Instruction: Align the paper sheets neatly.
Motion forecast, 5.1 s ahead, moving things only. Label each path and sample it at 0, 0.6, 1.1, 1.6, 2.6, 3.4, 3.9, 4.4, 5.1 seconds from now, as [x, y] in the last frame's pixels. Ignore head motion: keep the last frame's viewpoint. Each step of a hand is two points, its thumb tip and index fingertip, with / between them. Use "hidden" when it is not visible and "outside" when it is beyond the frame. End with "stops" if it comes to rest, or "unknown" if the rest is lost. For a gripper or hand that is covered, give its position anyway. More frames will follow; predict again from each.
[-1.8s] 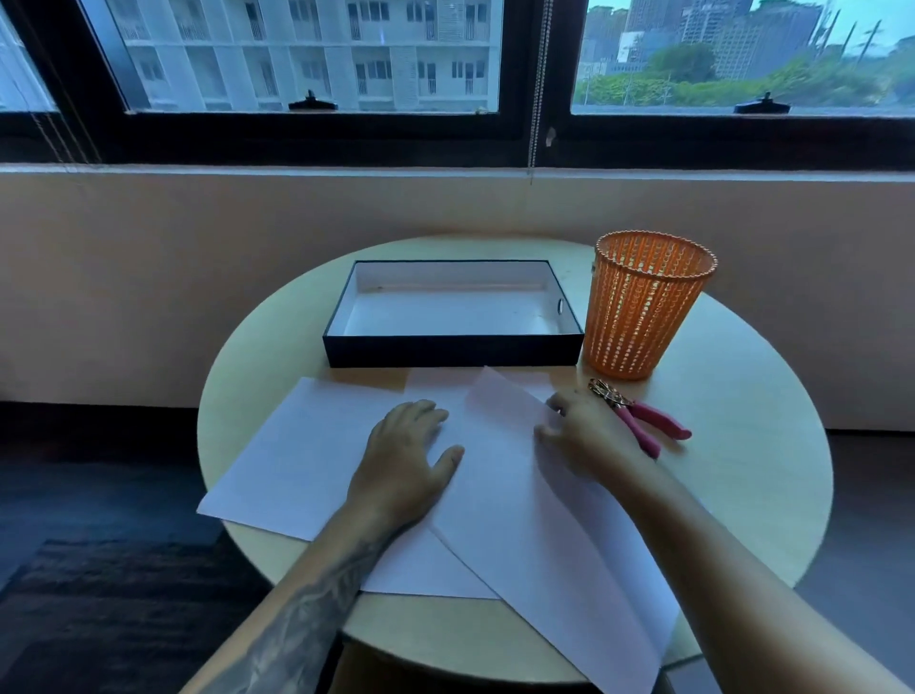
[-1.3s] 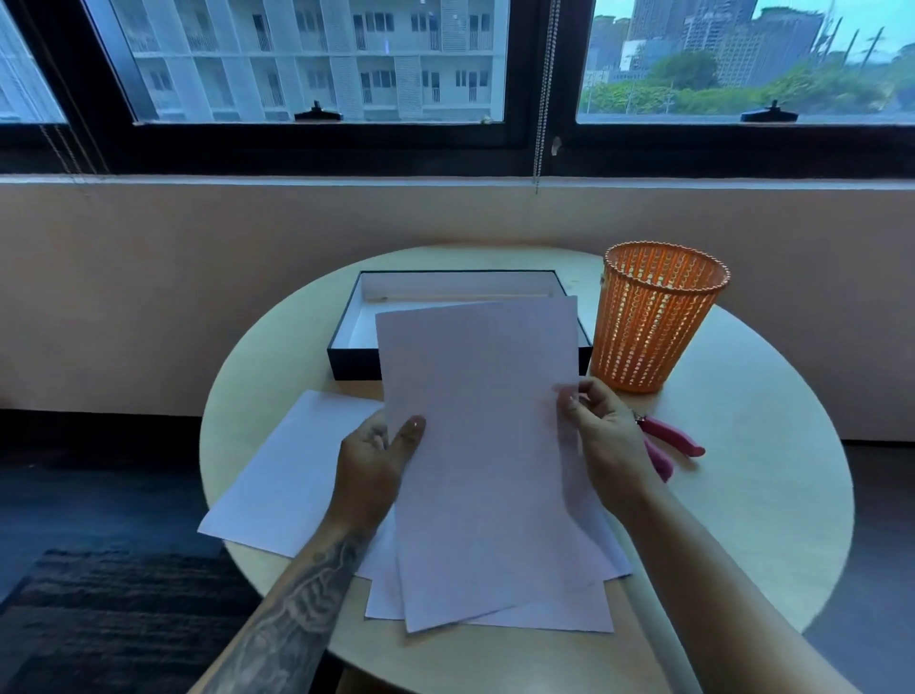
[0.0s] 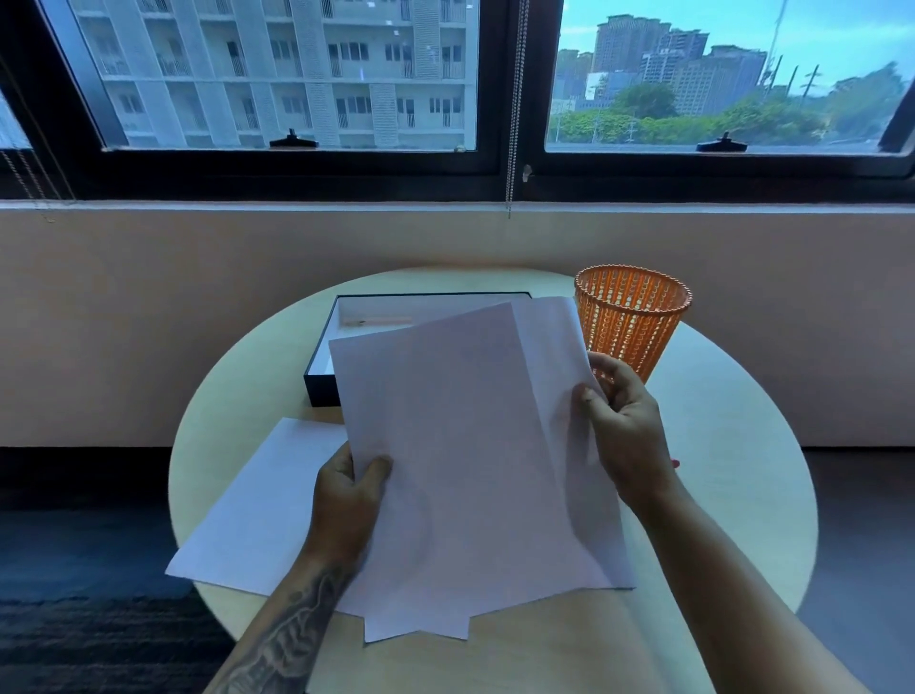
white paper sheets: [457, 465] [463, 420] [474, 380] [477, 356] [467, 399] [365, 337] [309, 348] [252, 358] [212, 393]
white paper sheet: [293, 518] [293, 518] [293, 518] [293, 518] [293, 518] [293, 518] [373, 553] [414, 540] [504, 507]
white paper sheet: [565, 415] [580, 383] hidden hidden hidden hidden hidden hidden hidden
left hand: [385, 456]/[398, 444] [387, 404]/[398, 403] [385, 397]/[399, 395] [386, 309]/[377, 255] [352, 423]/[360, 404] [366, 385]/[362, 366] unknown
right hand: [586, 385]/[582, 357] [565, 360]/[566, 348] [550, 373]/[559, 343] [584, 304]/[576, 298] [571, 394]/[571, 373] [475, 411]/[471, 392] [463, 467]/[482, 476] [489, 468]/[491, 423] [576, 452]/[560, 439]

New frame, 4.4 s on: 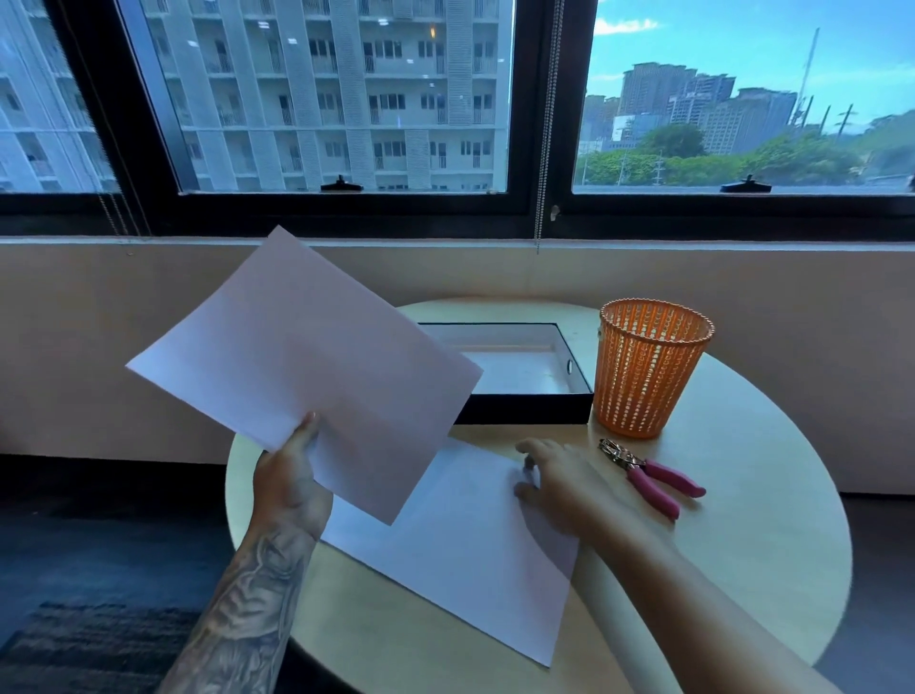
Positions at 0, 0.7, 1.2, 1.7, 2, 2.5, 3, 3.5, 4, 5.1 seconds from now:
white paper sheets: [315, 372] [275, 402] [409, 429] [475, 354] [502, 394] [488, 343] [495, 395] [487, 426] [477, 426] [450, 413]
white paper sheet: [450, 541] [531, 506] [502, 421] [588, 333] hidden hidden hidden hidden hidden hidden
left hand: [311, 413]/[310, 415] [291, 434]/[287, 436] [399, 415]/[417, 415] [424, 368]/[419, 362] [438, 407]/[443, 400] [445, 395]/[452, 374] [381, 375]/[389, 357] [386, 425]/[390, 412] [385, 452]/[390, 445] [466, 464]/[463, 454]
right hand: [517, 486]/[519, 444] [602, 472]/[586, 460] [568, 425]/[565, 412] [581, 396]/[577, 378] [569, 430]/[568, 409] [553, 436]/[555, 410] [587, 403]/[584, 391] [577, 436]/[586, 406] [561, 462]/[560, 447] [509, 478]/[499, 465]

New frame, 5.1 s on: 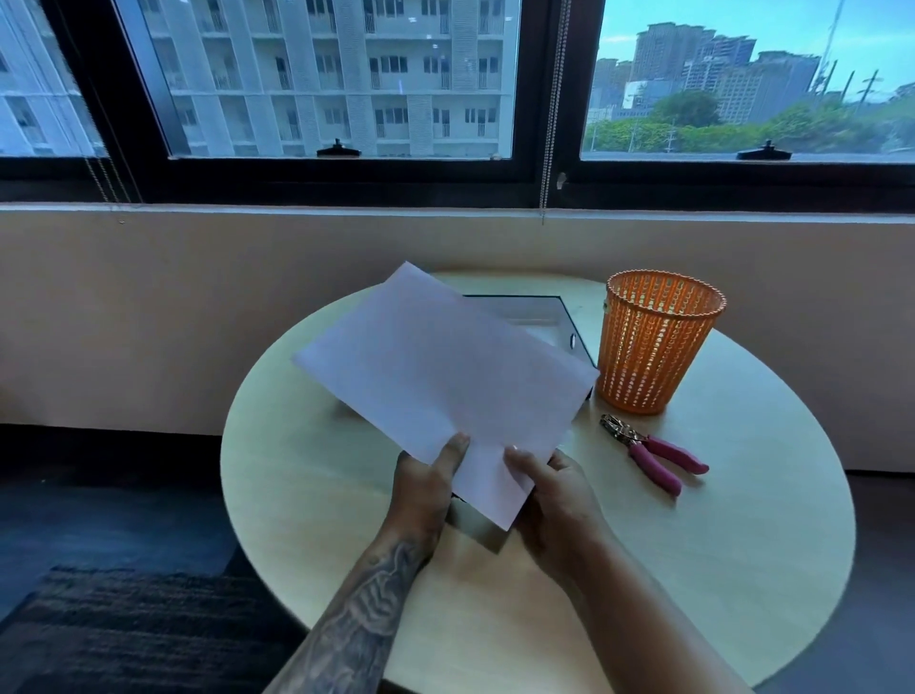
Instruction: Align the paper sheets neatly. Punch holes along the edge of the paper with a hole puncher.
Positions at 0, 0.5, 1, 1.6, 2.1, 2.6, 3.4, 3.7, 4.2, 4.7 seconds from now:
white paper sheets: [448, 386] [427, 380] [407, 374] [395, 375] [385, 373] [392, 369] [362, 355] [348, 350] [344, 344] [355, 343]
pink-handled hole puncher: [649, 452] [632, 441] [590, 457] [542, 510] [530, 517] [524, 523] [514, 503] [502, 488] [500, 475] [499, 477]
right hand: [508, 453]/[498, 440] [614, 445]/[636, 423] [595, 464]/[590, 477] [536, 493]/[523, 538] [527, 506]/[529, 547] [509, 508]/[529, 552] [495, 491]/[531, 528] [482, 482]/[523, 514] [484, 476]/[528, 501] [483, 480]/[529, 505]

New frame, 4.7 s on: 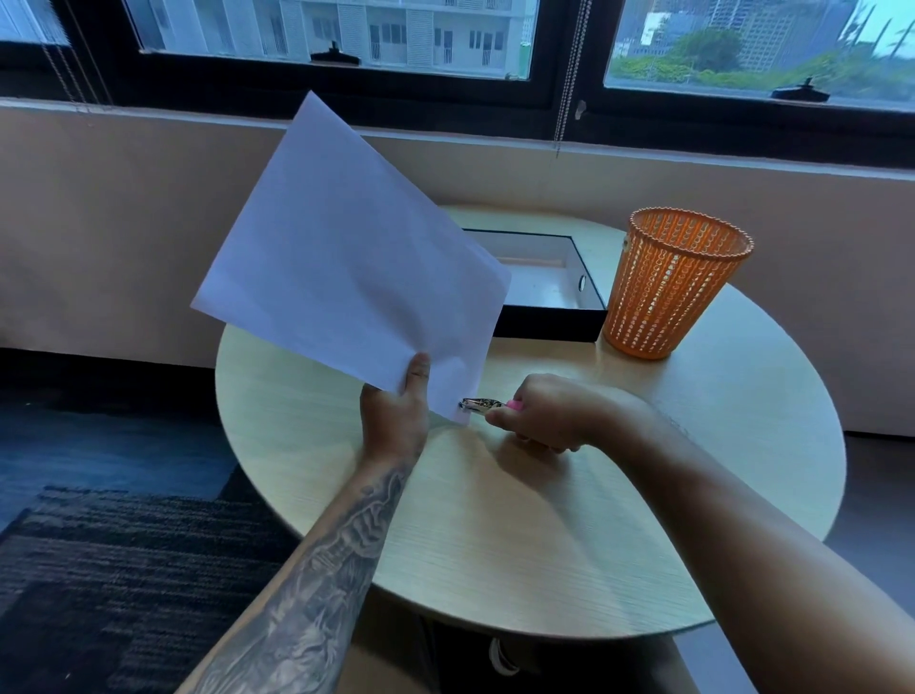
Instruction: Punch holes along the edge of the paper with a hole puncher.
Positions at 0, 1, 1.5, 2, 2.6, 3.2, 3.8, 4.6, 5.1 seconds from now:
white paper sheets: [360, 265] [360, 284] [454, 320] [460, 290] [416, 291] [416, 281] [414, 267] [399, 257] [396, 260]
pink-handled hole puncher: [506, 411] [568, 415] [564, 414] [560, 413] [579, 409] [573, 414] [559, 411] [543, 402] [530, 399]
left hand: [421, 352]/[410, 345] [414, 354]/[406, 354] [459, 380]/[449, 362] [490, 393]/[481, 371] [458, 386]/[455, 374] [469, 373]/[468, 364] [468, 370]/[469, 367] [453, 367]/[452, 359] [449, 366]/[444, 362]
right hand: [488, 413]/[533, 440] [553, 424]/[575, 415] [534, 382]/[541, 385] [535, 367]/[532, 369] [573, 428]/[582, 421] [569, 396]/[557, 434] [551, 400]/[548, 431] [521, 394]/[541, 428] [511, 391]/[535, 426]

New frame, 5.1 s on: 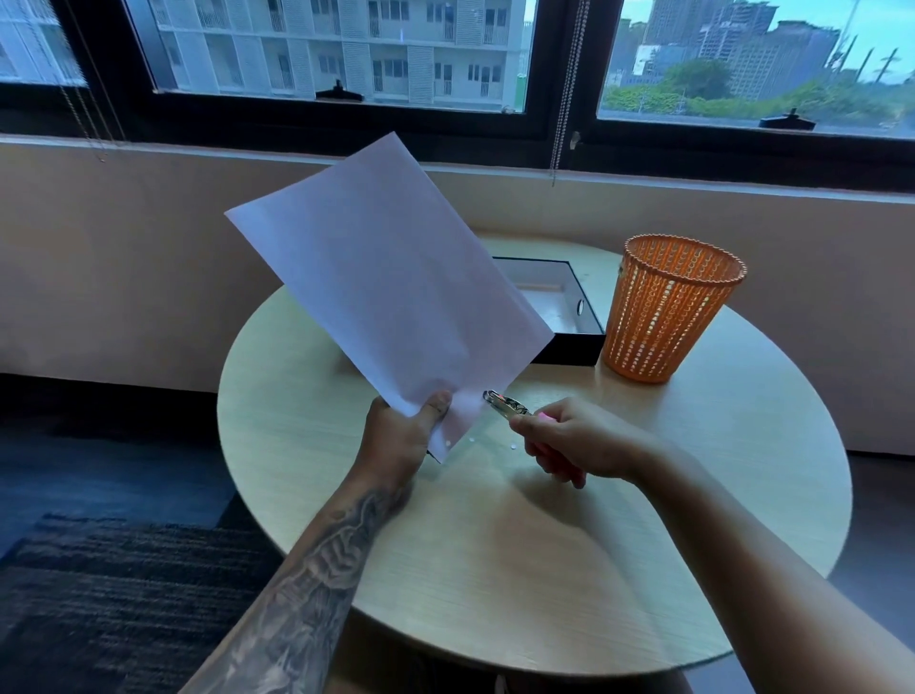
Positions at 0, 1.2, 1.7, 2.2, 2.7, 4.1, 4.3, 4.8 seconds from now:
white paper sheets: [396, 289] [426, 309] [426, 305] [391, 296] [488, 315] [420, 278] [387, 292] [361, 277]
pink-handled hole puncher: [529, 426] [522, 431] [530, 431] [576, 436] [610, 459] [610, 459] [580, 444] [562, 426]
left hand: [448, 393]/[443, 388] [443, 406]/[440, 438] [439, 405]/[443, 431] [439, 400]/[439, 405] [461, 422]/[461, 406] [475, 396]/[487, 422] [460, 390]/[464, 400] [451, 369]/[457, 376]
right hand: [510, 417]/[535, 452] [494, 419]/[529, 450] [501, 409]/[530, 450] [562, 448]/[581, 434] [572, 381]/[556, 368] [532, 389]/[536, 374] [562, 467]/[578, 440] [558, 409]/[525, 436]

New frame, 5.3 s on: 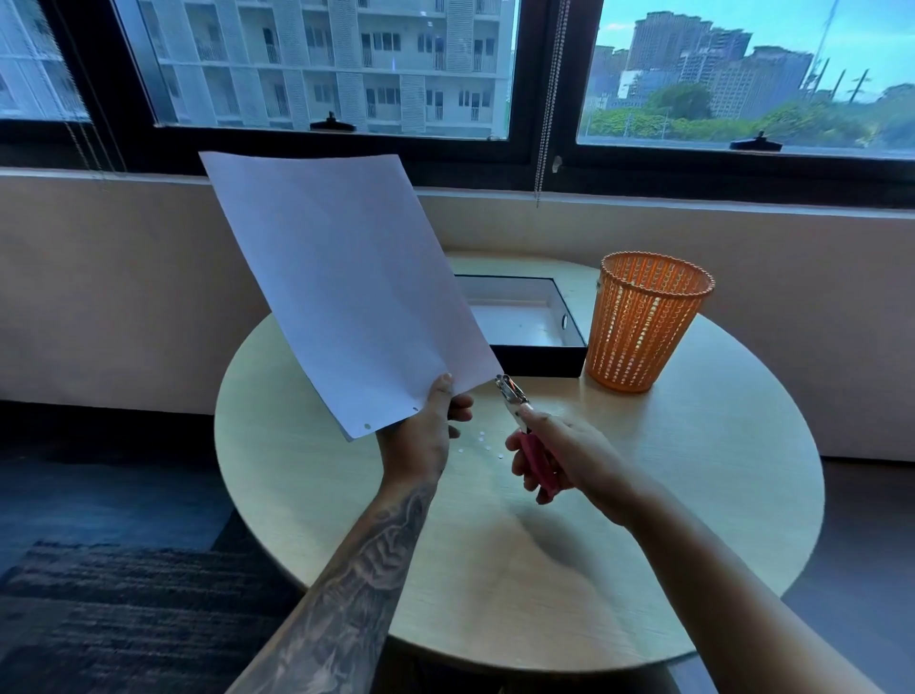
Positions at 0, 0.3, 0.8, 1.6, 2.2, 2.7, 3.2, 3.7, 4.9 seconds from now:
white paper sheets: [355, 286] [358, 290] [358, 301] [363, 316] [354, 309] [371, 328] [377, 333] [388, 327] [500, 313]
pink-handled hole puncher: [530, 434] [524, 432] [517, 437] [500, 438] [504, 440] [506, 450] [507, 448] [504, 453] [603, 474]
left hand: [444, 374]/[453, 383] [446, 376]/[455, 385] [445, 383]/[454, 389] [448, 384]/[464, 400] [441, 386]/[456, 405] [445, 404]/[455, 416] [444, 410]/[455, 426] [447, 409]/[458, 424] [516, 426]/[509, 461]
right hand: [519, 406]/[509, 449] [512, 410]/[506, 455] [503, 408]/[499, 457] [488, 408]/[484, 459] [494, 405]/[491, 458] [488, 412]/[498, 469] [482, 418]/[501, 470] [481, 418]/[498, 469] [572, 342]/[561, 325]

